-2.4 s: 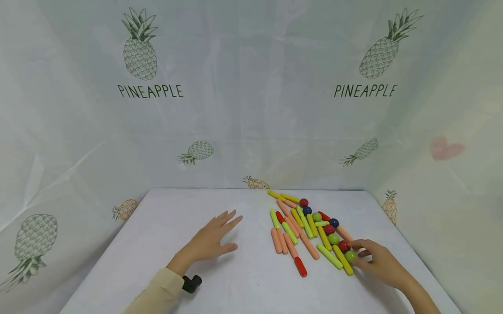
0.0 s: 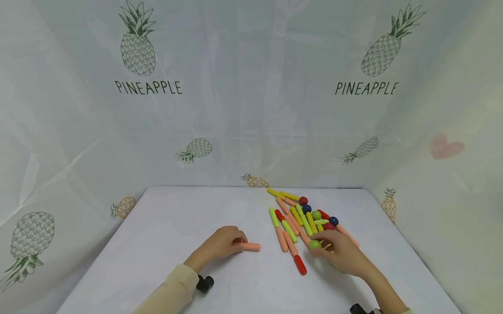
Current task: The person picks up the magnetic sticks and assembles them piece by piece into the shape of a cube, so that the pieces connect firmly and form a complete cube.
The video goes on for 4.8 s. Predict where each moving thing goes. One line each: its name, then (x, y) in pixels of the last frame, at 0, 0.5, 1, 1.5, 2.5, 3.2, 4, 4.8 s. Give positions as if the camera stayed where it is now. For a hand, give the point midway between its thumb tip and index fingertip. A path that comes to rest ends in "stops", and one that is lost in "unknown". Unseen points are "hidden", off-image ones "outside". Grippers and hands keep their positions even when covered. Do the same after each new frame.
pink magnetic stick: (248, 247) (247, 248) (248, 249) (248, 251) (249, 263) stops
green magnetic ball: (315, 247) (275, 249) (265, 247) (263, 243) (255, 243) (251, 243) stops
pink magnetic stick with red end piece: (295, 253) hidden hidden hidden hidden (301, 268) (296, 251) hidden
right hand: (314, 250) (275, 251) (264, 249) (264, 247) (259, 246) (282, 250) (301, 262) (277, 245)

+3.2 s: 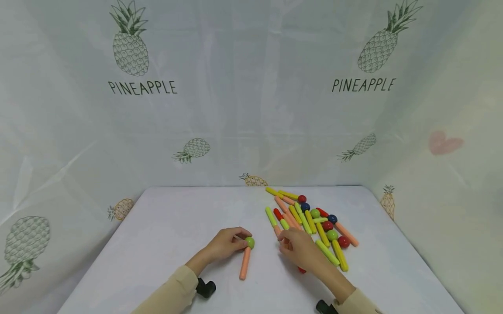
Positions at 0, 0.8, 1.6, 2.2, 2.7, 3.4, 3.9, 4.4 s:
pink magnetic stick: (245, 263) (245, 266) (245, 266) (245, 266) (245, 266) (245, 266) (240, 271) (238, 273)
green magnetic ball: (249, 242) (246, 244) (246, 244) (246, 244) (246, 244) (243, 245) (239, 246) (236, 247)
pink magnetic stick: (278, 233) (278, 233) (274, 238) (271, 239) (269, 239) (259, 243) (254, 245) (250, 243)
lime green magnetic stick: (271, 217) (271, 217) (267, 219) (258, 226) stops
pink magnetic stick with red end piece: (299, 268) (294, 250) hidden hidden (300, 260) stops
right hand: (280, 249) (299, 260) (276, 244) (275, 244) (271, 243) (265, 245) (260, 245) (305, 236)

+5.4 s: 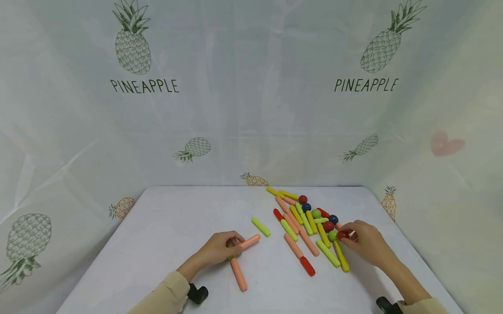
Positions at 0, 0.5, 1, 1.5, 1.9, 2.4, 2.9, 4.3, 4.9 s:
pink magnetic stick: (239, 275) (238, 276) (238, 277) (238, 277) (238, 279) (240, 284) (242, 282) (248, 281) (249, 281)
green magnetic ball: (231, 250) (231, 257) (231, 258) (231, 258) (230, 260) (228, 264) (225, 267) (228, 271) (229, 273)
pink magnetic stick: (248, 242) (249, 244) (250, 245) (250, 245) (248, 246) (245, 250) (237, 249) stops
red magnetic ball: (342, 236) (283, 241) (267, 239) (264, 237) (261, 237) (258, 238) (248, 234) (242, 234) (241, 234)
right hand: (343, 240) (285, 243) (267, 241) (265, 239) (262, 240) (261, 239) (265, 230) (270, 240) (267, 239)

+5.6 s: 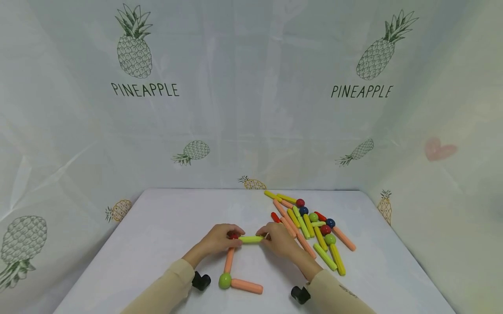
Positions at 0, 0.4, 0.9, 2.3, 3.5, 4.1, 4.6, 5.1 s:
green magnetic ball: (330, 239) (330, 239) hidden (330, 239) (274, 240) (265, 242) stops
right hand: (259, 241) (261, 243) (300, 232) (333, 243) (273, 243) (265, 246) (265, 244) (269, 242)

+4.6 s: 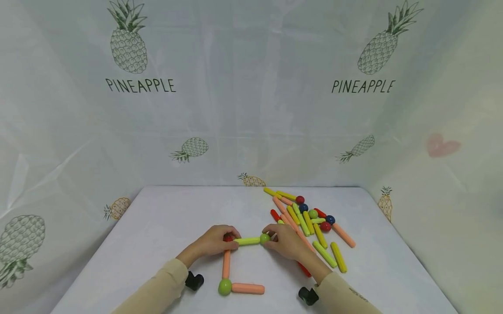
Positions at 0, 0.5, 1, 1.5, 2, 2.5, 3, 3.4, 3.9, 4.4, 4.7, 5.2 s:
green magnetic ball: (225, 287) (225, 287) (225, 287) (225, 287) (225, 287) (225, 287) (225, 287) (225, 287) (225, 287) (225, 287) (227, 282) (230, 274)
pink magnetic stick: (226, 263) (226, 263) (226, 263) (226, 263) (226, 263) (226, 263) (226, 263) (226, 263) (226, 263) (226, 263) (226, 257) (226, 248)
blue magnetic ball: (303, 208) (303, 208) (303, 208) (303, 208) (303, 207) (303, 209) (304, 206) (301, 214) (295, 237) (293, 240) (293, 242) (288, 248)
left hand: (239, 246) (239, 247) (239, 247) (240, 246) (239, 246) (240, 246) (240, 246) (240, 246) (239, 245) (243, 256) (244, 290) (245, 286)
right hand: (264, 242) (268, 240) (303, 236) (325, 217) (307, 208) (305, 212) (305, 209) (302, 218) (295, 242) (294, 245) (293, 247) (289, 252)

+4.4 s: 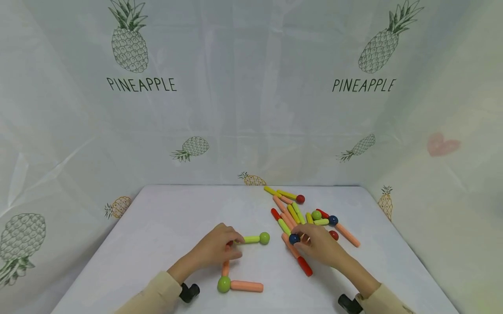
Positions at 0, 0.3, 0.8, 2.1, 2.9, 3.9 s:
pink magnetic stick: (247, 286) (247, 286) (249, 278) (251, 271) stops
green magnetic ball: (224, 284) (227, 280) (231, 273) (233, 267) stops
pink magnetic stick: (226, 266) (226, 259) (227, 247) (226, 242) stops
lime green magnetic stick: (249, 240) (249, 240) (245, 234) (244, 230) stops
green magnetic ball: (264, 238) (264, 238) (263, 233) (261, 227) stops
blue magnetic ball: (294, 239) (293, 241) (289, 247) (271, 269) stops
left hand: (243, 255) (245, 289) (245, 285) (247, 277) stops
right hand: (295, 244) (294, 246) (290, 251) (271, 274) (314, 247) (315, 246)

